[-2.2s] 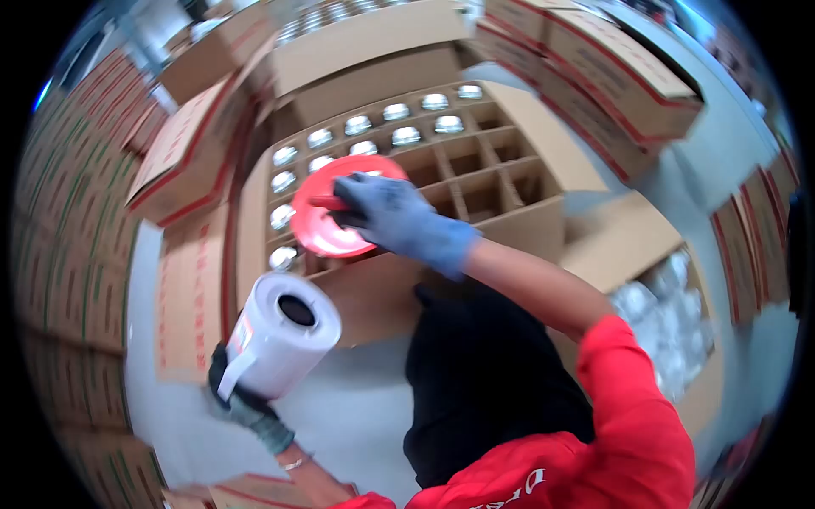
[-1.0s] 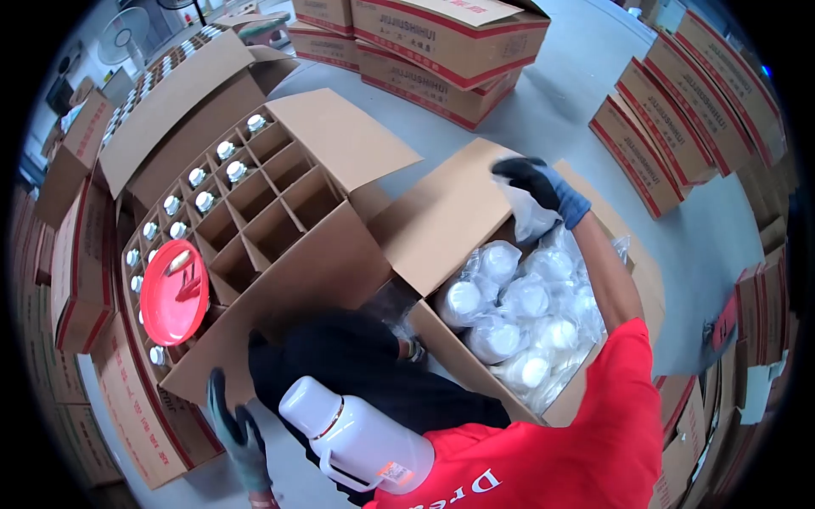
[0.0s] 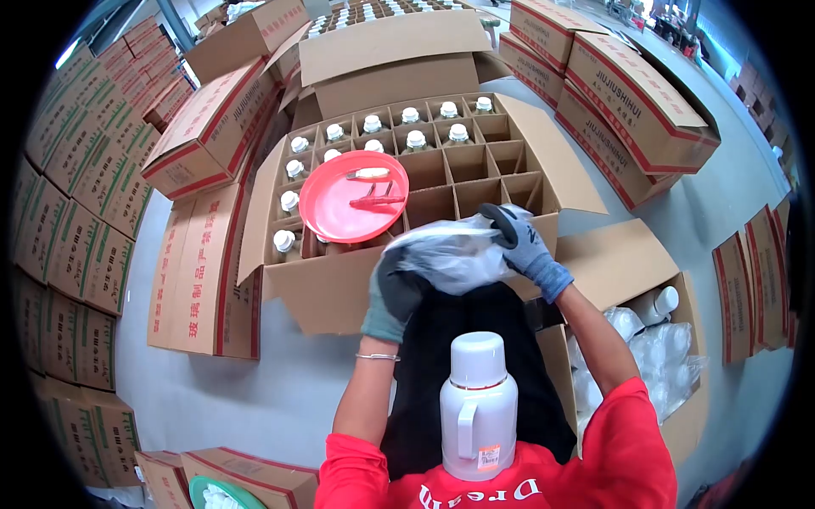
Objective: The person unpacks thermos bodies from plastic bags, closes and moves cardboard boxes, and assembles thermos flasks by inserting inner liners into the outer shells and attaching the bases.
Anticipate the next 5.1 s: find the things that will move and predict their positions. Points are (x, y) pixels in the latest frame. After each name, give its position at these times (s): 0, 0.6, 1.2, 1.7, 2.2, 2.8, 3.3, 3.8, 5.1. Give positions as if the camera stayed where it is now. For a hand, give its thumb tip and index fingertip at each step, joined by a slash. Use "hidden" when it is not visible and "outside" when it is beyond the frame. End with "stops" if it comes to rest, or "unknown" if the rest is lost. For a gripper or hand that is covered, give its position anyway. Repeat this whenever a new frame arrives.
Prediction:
white thermos flask: (479, 410) (479, 410) (492, 420) (682, 317) (645, 314) stops
white thermos flask: (655, 307) (655, 307) (655, 307) (655, 307) (655, 307) (656, 310) (695, 261) (480, 367) (480, 388)
clear plastic bag: (456, 252) (488, 376) (498, 409) (687, 309) (645, 314) stops
round white thermos base: hidden hidden hidden hidden hidden hidden hidden (482, 302) (482, 345)
white thermos cup lid: (667, 299) (667, 299) (667, 299) (667, 299) (667, 299) (662, 306) (717, 256) (499, 442) (484, 446)
left hand: (427, 265)/(422, 245) (456, 454)/(468, 431) outside/(551, 489) (553, 415)/(568, 400) (539, 320)/(545, 298) (545, 318)/(548, 298) (555, 313)/(560, 297) (441, 305)/(463, 303) (424, 367)/(430, 335)
right hand: (492, 245)/(487, 207) (527, 406)/(532, 394) (521, 423)/(536, 399) (688, 326)/(691, 325) (634, 330)/(636, 334) (663, 321)/(669, 319) (700, 294)/(705, 284) (544, 365)/(545, 334) (533, 330)/(532, 314)

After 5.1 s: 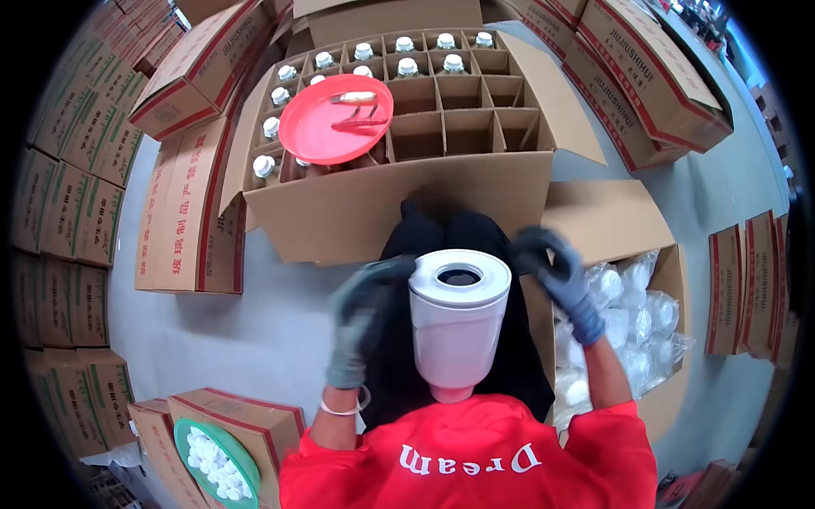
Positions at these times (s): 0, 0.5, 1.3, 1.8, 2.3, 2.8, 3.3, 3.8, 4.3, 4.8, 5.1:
white thermos flask: (457, 327) (459, 328) (459, 328) (459, 328) (459, 328) (459, 328) (378, 359) (376, 354) (364, 328) (369, 330) (371, 331)
round white thermos base: (460, 276) (453, 257) (452, 117) stops
silver glass thermos liner: (452, 65) (452, 65) (452, 65) (449, 65) (441, 125) (410, 309) (418, 347) (422, 372) (401, 310) hidden hidden
white thermos cup lid: (452, 392) (449, 382) hidden hidden hidden hidden (445, 374) (448, 379) (452, 386) (452, 373) (471, 332)
left hand: (390, 293)/(402, 259) (445, 301)/(453, 226) (459, 216)/(466, 183) (462, 199)/(464, 168) (385, 136)/(373, 108) (383, 314)/(376, 239) (357, 361)/(349, 339) (359, 357)/(351, 326) unknown
right hand: (517, 267)/(518, 249) (490, 252)/(488, 209) (448, 109)/(469, 98) (445, 69)/(450, 52) (504, 141)/(519, 107) (509, 353)/(517, 298) (465, 407)/(444, 378) (437, 405)/(419, 332) (391, 356)/(383, 275) (460, 385)/(437, 336) (471, 365)/(480, 303)

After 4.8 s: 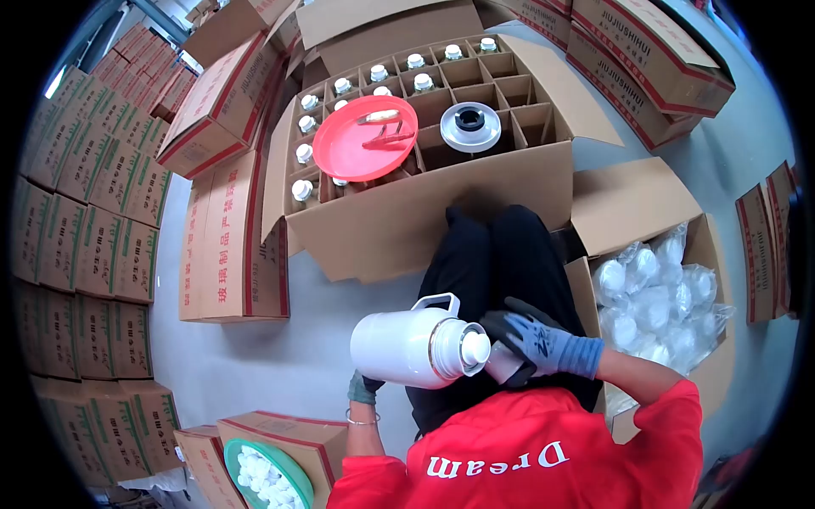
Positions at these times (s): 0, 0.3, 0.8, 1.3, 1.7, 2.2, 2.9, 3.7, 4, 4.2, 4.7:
white thermos flask: (422, 326) (425, 327) (429, 328) (439, 309) (498, 332) (494, 333) (494, 333) (498, 348) (499, 348) (501, 350) (528, 365)
round white thermos base: (470, 126) (470, 126) (470, 126) (470, 126) (467, 126) (441, 186) (488, 213) (489, 313) (488, 312) (495, 321) (576, 356)
white thermos cup lid: (504, 364) (519, 318) (502, 297) (527, 315) hidden hidden hidden hidden hidden hidden hidden
right hand: (513, 375)/(487, 327) (521, 350)/(524, 287) (500, 309)/(487, 270) (535, 278)/(508, 319) (491, 147)/(478, 119) (468, 189)/(459, 144) (510, 201)/(483, 207) (477, 273)/(467, 267) (476, 267)/(472, 255) (474, 280)/(463, 273) (571, 363)/(591, 340)

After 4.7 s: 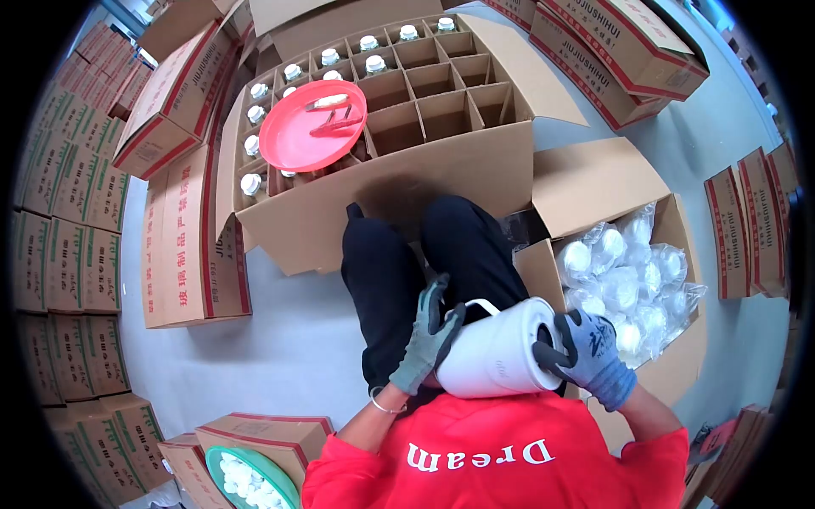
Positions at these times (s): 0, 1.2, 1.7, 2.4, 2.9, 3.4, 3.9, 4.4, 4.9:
white thermos flask: (494, 352) (467, 287) (390, 266) (362, 295) (372, 304) (359, 263) (362, 284) (322, 258) (382, 289)
round white thermos base: (544, 344) (562, 275) (385, 207) (336, 259) (361, 277) (395, 228) (364, 255) (338, 213) hidden
red-handled two-prong tool: (335, 126) (335, 126) (335, 126) (301, 109) (392, 239) (425, 189) (399, 245) (364, 178) (319, 107)
left hand: (461, 311)/(450, 289) (420, 279)/(428, 257) (312, 276)/(319, 255) (308, 298)/(316, 285) (332, 274)/(348, 267) (296, 279)/(302, 260) (301, 272)/(318, 268) (269, 277)/(271, 260) (371, 282)/(361, 249)
right hand: (538, 355)/(558, 329) (521, 265)/(512, 198) (410, 232)/(383, 188) (298, 128)/(296, 118) (381, 269)/(337, 271) (409, 215)/(413, 199) (391, 256)/(348, 245) (337, 200)/(345, 180) (323, 111)/(326, 101)

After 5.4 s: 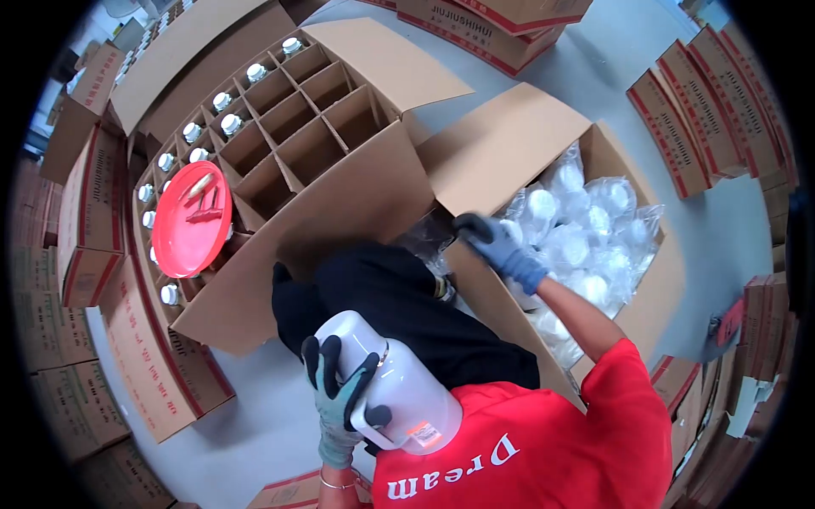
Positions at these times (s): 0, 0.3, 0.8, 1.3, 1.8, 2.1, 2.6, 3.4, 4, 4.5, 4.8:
white thermos flask: (392, 389) (392, 397) (392, 397) (392, 397) (392, 397) (392, 397) (420, 402) (400, 407) (413, 399) (614, 142) (595, 159)
clear plastic bag: (427, 242) (421, 252) (420, 254) (409, 267) (345, 284) (391, 350) (414, 377) (389, 394) (408, 391) (615, 139) (598, 156)
white thermos cup lid: (345, 337) (342, 356) (342, 356) (342, 356) (342, 356) (342, 356) (386, 366) (383, 361) (381, 357) (632, 118) (605, 146)
left hand: (394, 403)/(370, 362) (318, 419)/(317, 384) (358, 280)/(359, 251) (362, 279)/(360, 253) (300, 371)/(303, 365) (365, 470)/(372, 452) (395, 490)/(413, 470) (432, 467)/(450, 452) (432, 454)/(400, 428) (467, 296)/(462, 257) (448, 186)/(455, 189)
right hand: (461, 231)/(460, 221) (414, 236)/(417, 238) (406, 222)/(419, 215) (365, 323)/(356, 292) (373, 315)/(368, 304) (429, 390)/(421, 375) (477, 423)/(467, 400) (434, 416)/(430, 376) (450, 397)/(445, 364) (613, 162)/(617, 161) (589, 175)/(589, 172)

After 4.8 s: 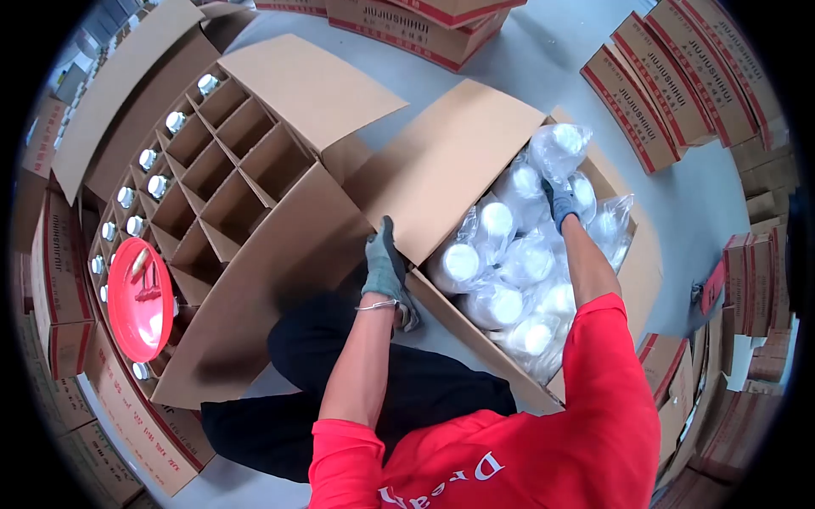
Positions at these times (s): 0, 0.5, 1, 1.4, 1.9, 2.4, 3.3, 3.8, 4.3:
crumpled clear plastic bag: hidden hidden hidden (372, 267) (381, 267) (476, 298) (472, 302) hidden hidden
cardboard box of bagged thermoses: (509, 242) (525, 245) (530, 252) (518, 247) (527, 249) (527, 249) (537, 247) (554, 254) (594, 275)
left hand: (389, 221)/(399, 220) (370, 210)/(392, 208) (356, 196)/(374, 200) (357, 276)/(353, 231) (389, 288)/(384, 285) (443, 313)/(462, 292) (394, 219)/(387, 209) (396, 217)/(407, 214) (477, 310)/(498, 286)
right hand: (548, 176)/(548, 171) (559, 284)/(572, 265) (537, 388)/(574, 363) (519, 381)/(556, 349) (520, 362)/(541, 328) (486, 316)/(490, 292) (470, 324)/(472, 311) (545, 397)/(576, 367) (599, 382)/(625, 379)

